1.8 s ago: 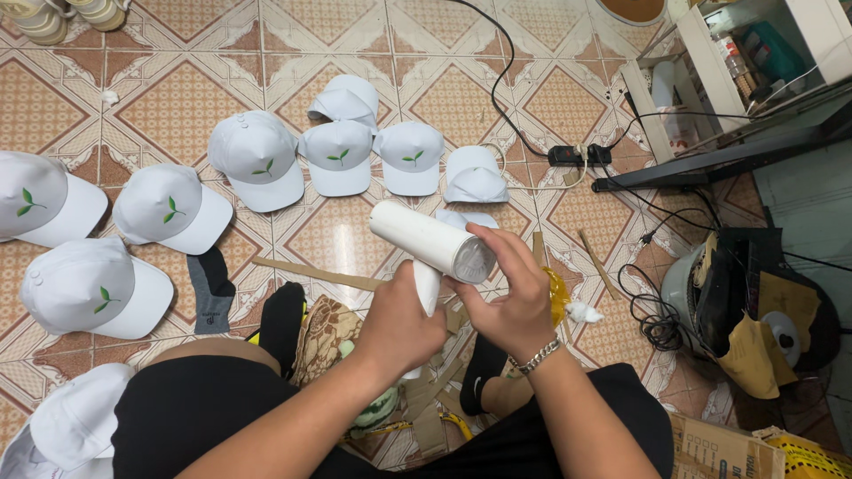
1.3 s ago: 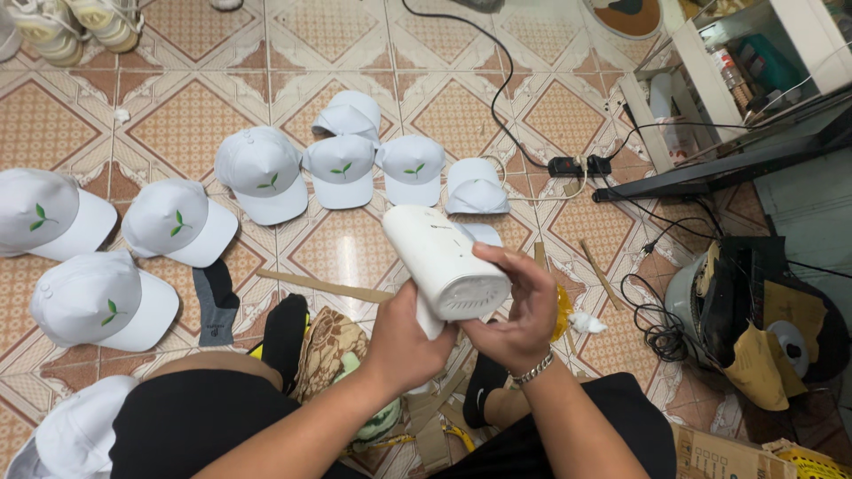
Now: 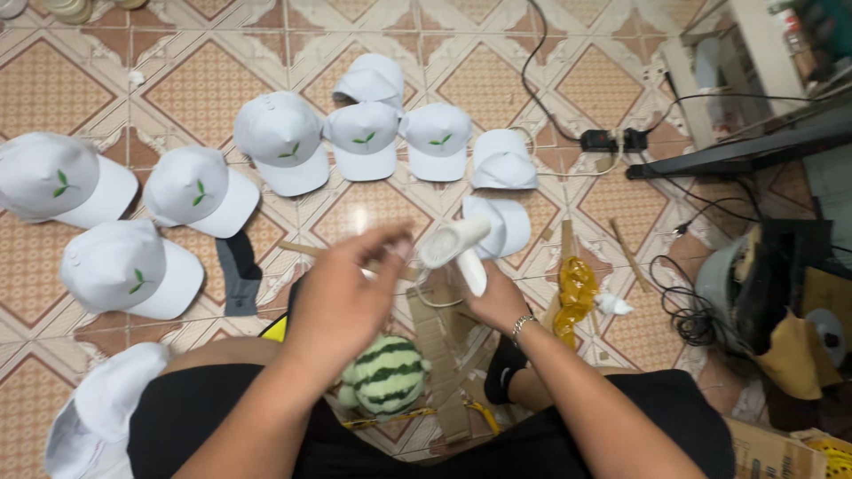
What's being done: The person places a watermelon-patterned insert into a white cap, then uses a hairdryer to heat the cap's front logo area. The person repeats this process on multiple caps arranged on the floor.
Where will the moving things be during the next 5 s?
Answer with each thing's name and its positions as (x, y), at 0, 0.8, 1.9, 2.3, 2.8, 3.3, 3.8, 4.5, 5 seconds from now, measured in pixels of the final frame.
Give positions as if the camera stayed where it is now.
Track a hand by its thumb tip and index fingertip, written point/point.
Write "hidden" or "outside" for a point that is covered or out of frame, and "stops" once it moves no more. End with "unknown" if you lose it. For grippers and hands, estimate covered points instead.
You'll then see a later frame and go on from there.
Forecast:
white handheld steamer (hairdryer-like): (455, 245) (328, 253) (417, 318) stops
white cap with green sprout logo: (113, 392) (113, 392) (4, 441) outside (268, 371) (453, 457) (452, 460) (472, 432) (482, 448)
watermelon-patterned plush toy: (386, 374) (386, 374) (386, 374) (364, 370) (423, 416) (851, 476) outside (637, 478) (493, 451)
left hand: (407, 248)/(411, 227) outside outside outside outside/(204, 398) outside (476, 467)/(512, 432) (511, 415)/(524, 372) (484, 411)/(503, 368)
right hand: (459, 285)/(470, 264) (361, 268)/(351, 252) (401, 397)/(395, 353) (364, 399)/(379, 332) (418, 431)/(427, 365) outside outside/(547, 456) outside outside

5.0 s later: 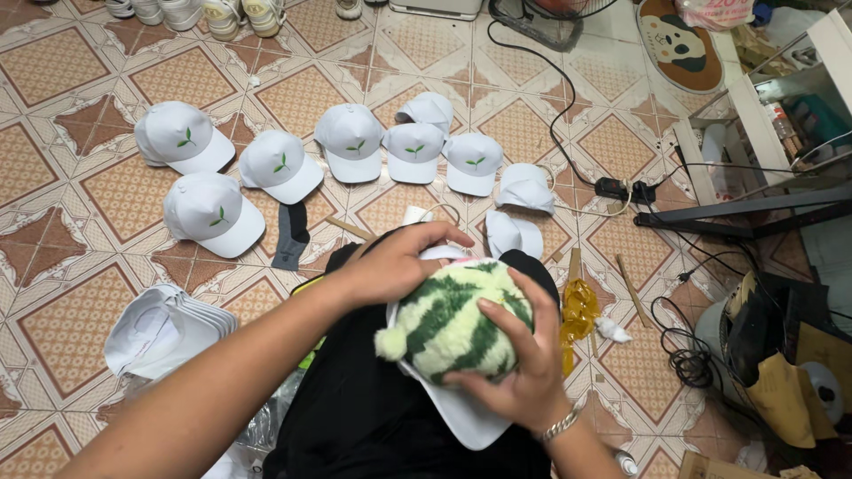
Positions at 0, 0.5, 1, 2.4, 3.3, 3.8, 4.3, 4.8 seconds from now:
white cap with green sprout logo: (453, 357) (459, 357) (468, 341) (419, 384) (468, 370) (456, 373) (445, 376) (434, 379)
watermelon-patterned plush toy: (459, 319) (435, 373) (431, 363) (435, 372) (462, 374) (456, 362) (450, 350) (444, 339)
left hand: (456, 266)/(474, 244) (462, 304)/(487, 281) (446, 308)/(477, 289) (428, 303)/(417, 303) (493, 336)/(472, 314) outside outside (394, 310)/(383, 262)
right hand: (440, 381)/(482, 303) (437, 408)/(466, 341) (413, 414)/(496, 325) (409, 417)/(427, 344) (523, 349)/(526, 336) unknown

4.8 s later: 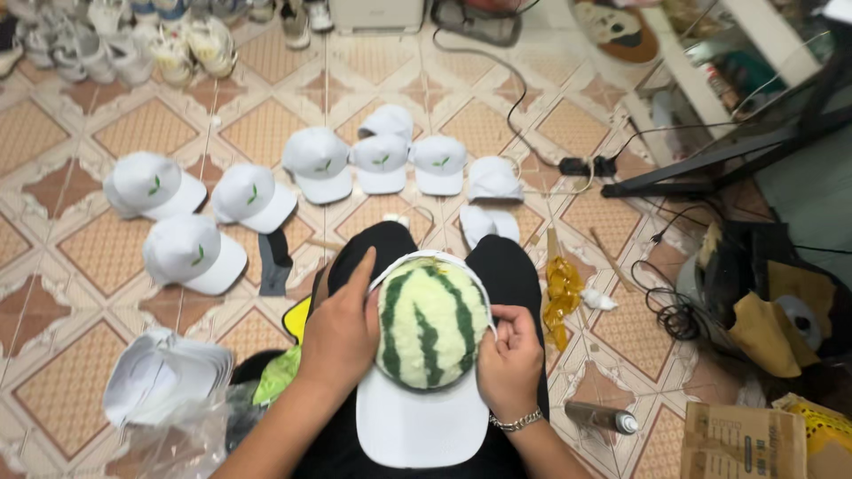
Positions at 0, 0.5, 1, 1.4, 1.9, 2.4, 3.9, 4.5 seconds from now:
white cap with green sprout logo: (425, 359) (396, 273) (316, 128) (314, 104) (333, 178) (377, 377) (373, 408) (417, 404)
watermelon-patterned plush toy: (430, 322) (431, 229) (332, 111) (324, 82) (354, 141) hidden hidden (458, 306)
brown floral cloth: hidden hidden (355, 218) (350, 255) (388, 201) hidden (298, 426) (360, 454)
left hand: (381, 297)/(367, 253) (345, 281)/(333, 249) (307, 132)/(281, 114) (302, 117)/(282, 107) (296, 165)/(299, 166) (365, 351)/(374, 340) (361, 429)/(356, 341) (402, 354)/(402, 338)
right hand: (489, 326)/(492, 310) (492, 292)/(514, 271) (424, 262)/(433, 262) (369, 282)/(377, 276) (469, 263)/(463, 245) (417, 377)/(427, 334) (400, 431)/(383, 413) (419, 397)/(427, 327)

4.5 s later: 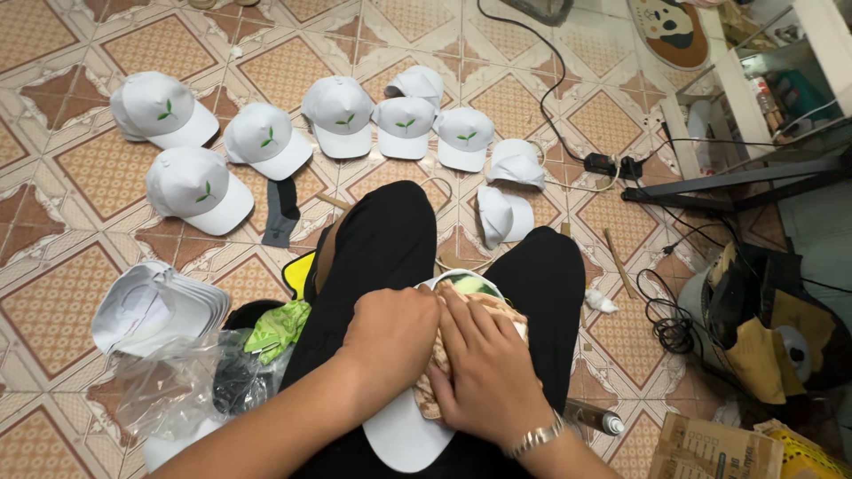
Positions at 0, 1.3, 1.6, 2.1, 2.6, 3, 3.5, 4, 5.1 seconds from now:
white cap with green sprout logo: (429, 379) (422, 373) (418, 364) (364, 214) (266, 85) (290, 76) (355, 94) (436, 325) (436, 397)
watermelon-patterned plush toy: (473, 289) (491, 285) (485, 287) (467, 172) (324, 47) (337, 24) hidden hidden hidden
brown floral cloth: (473, 343) (471, 330) (455, 325) (365, 135) (269, 19) outside outside (524, 282) (558, 370)
yellow and navy cloth: (298, 273) (298, 273) (298, 273) (298, 273) (298, 273) (335, 261) (397, 240) (566, 343) (454, 375)
left hand: (416, 331)/(417, 316) (392, 370)/(368, 305) (401, 415)/(401, 344) (331, 241)/(326, 206) (257, 109)/(253, 103) (279, 94)/(268, 92) (340, 117)/(328, 99) (416, 339)/(413, 280) (414, 415)/(417, 342)
right hand: (434, 370)/(445, 305) (447, 402)/(447, 366) (428, 397)/(436, 399) (585, 229)/(582, 228) (351, 254)/(366, 251) (315, 204)/(293, 207) (416, 210)/(408, 217) (540, 300)/(510, 231) (447, 409)/(453, 365)

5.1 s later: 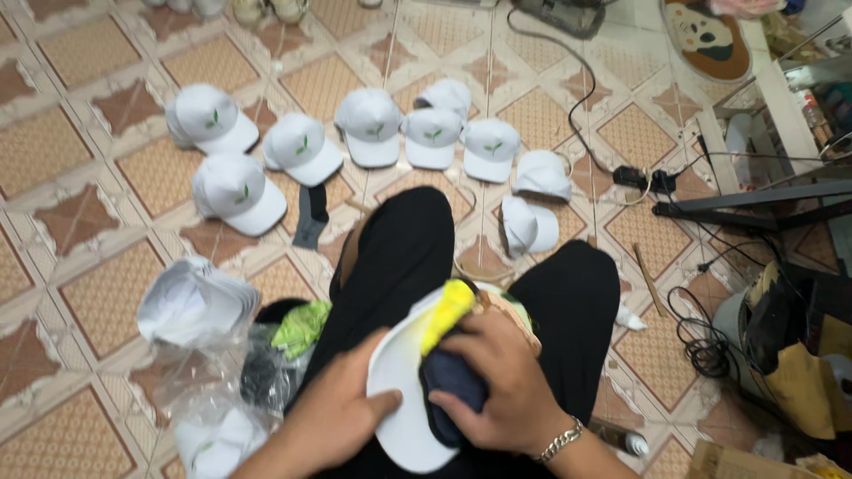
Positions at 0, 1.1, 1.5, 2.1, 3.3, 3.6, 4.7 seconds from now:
white cap with green sprout logo: (429, 375) (438, 361) (443, 360) (443, 363) (478, 356) (462, 388) (461, 362)
watermelon-patterned plush toy: hidden (503, 290) (513, 293) (517, 302) hidden hidden hidden
brown floral cloth: (506, 317) (490, 308) (499, 312) (498, 327) hidden hidden hidden
yellow and navy cloth: (450, 359) (446, 346) (452, 336) (452, 350) hidden hidden hidden
left hand: (406, 390)/(415, 322) (427, 314)/(409, 321) (413, 357)/(392, 326) (423, 418)/(427, 423) (400, 432)/(407, 407) (431, 469)/(467, 450) (432, 376)/(410, 293)
right hand: (440, 389)/(448, 347) (447, 396)/(434, 370) (453, 395)/(449, 369) (452, 400)/(449, 399) (508, 405)/(575, 360) (472, 392)/(517, 316) (481, 384)/(526, 322)

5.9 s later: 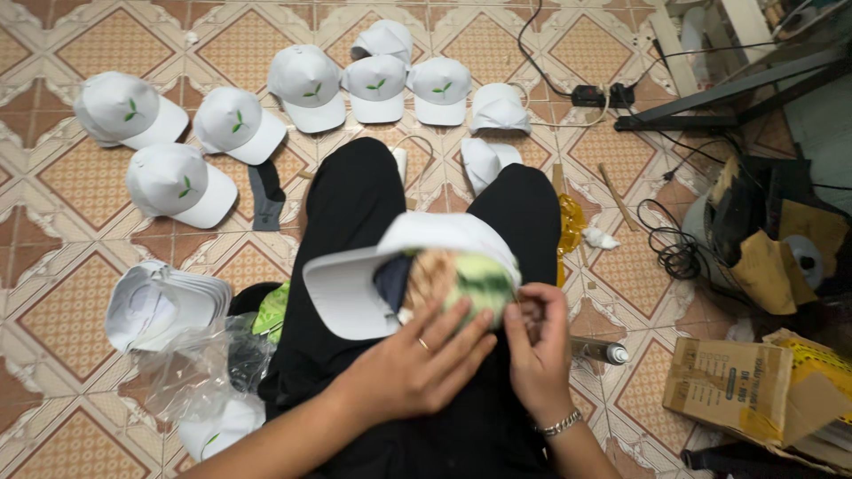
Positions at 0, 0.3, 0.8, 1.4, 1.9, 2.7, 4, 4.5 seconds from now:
white cap with green sprout logo: (415, 269) (418, 266) (420, 267) (426, 264) (423, 308) (442, 348) (492, 165) (418, 115)
watermelon-patterned plush toy: (482, 286) (482, 277) (476, 293) (474, 301) (412, 359) hidden (424, 200) hidden
brown floral cloth: (430, 282) (433, 263) (432, 261) (430, 255) hidden hidden hidden hidden
yellow and navy cloth: (391, 282) (399, 265) (397, 265) (402, 253) hidden hidden hidden hidden
left hand: (457, 363)/(478, 334) (457, 332)/(489, 290) (458, 312)/(473, 302) (447, 302)/(461, 269) (387, 329)/(402, 303) (355, 300)/(389, 306) (349, 243)/(404, 183) (364, 159)/(386, 125)
right hand: (505, 313)/(522, 292) (503, 299)/(515, 278) (493, 297)/(507, 290) (485, 307)/(504, 297) (433, 405)/(450, 388) (537, 322)/(477, 296) (526, 216)/(504, 197) (492, 197)/(478, 172)

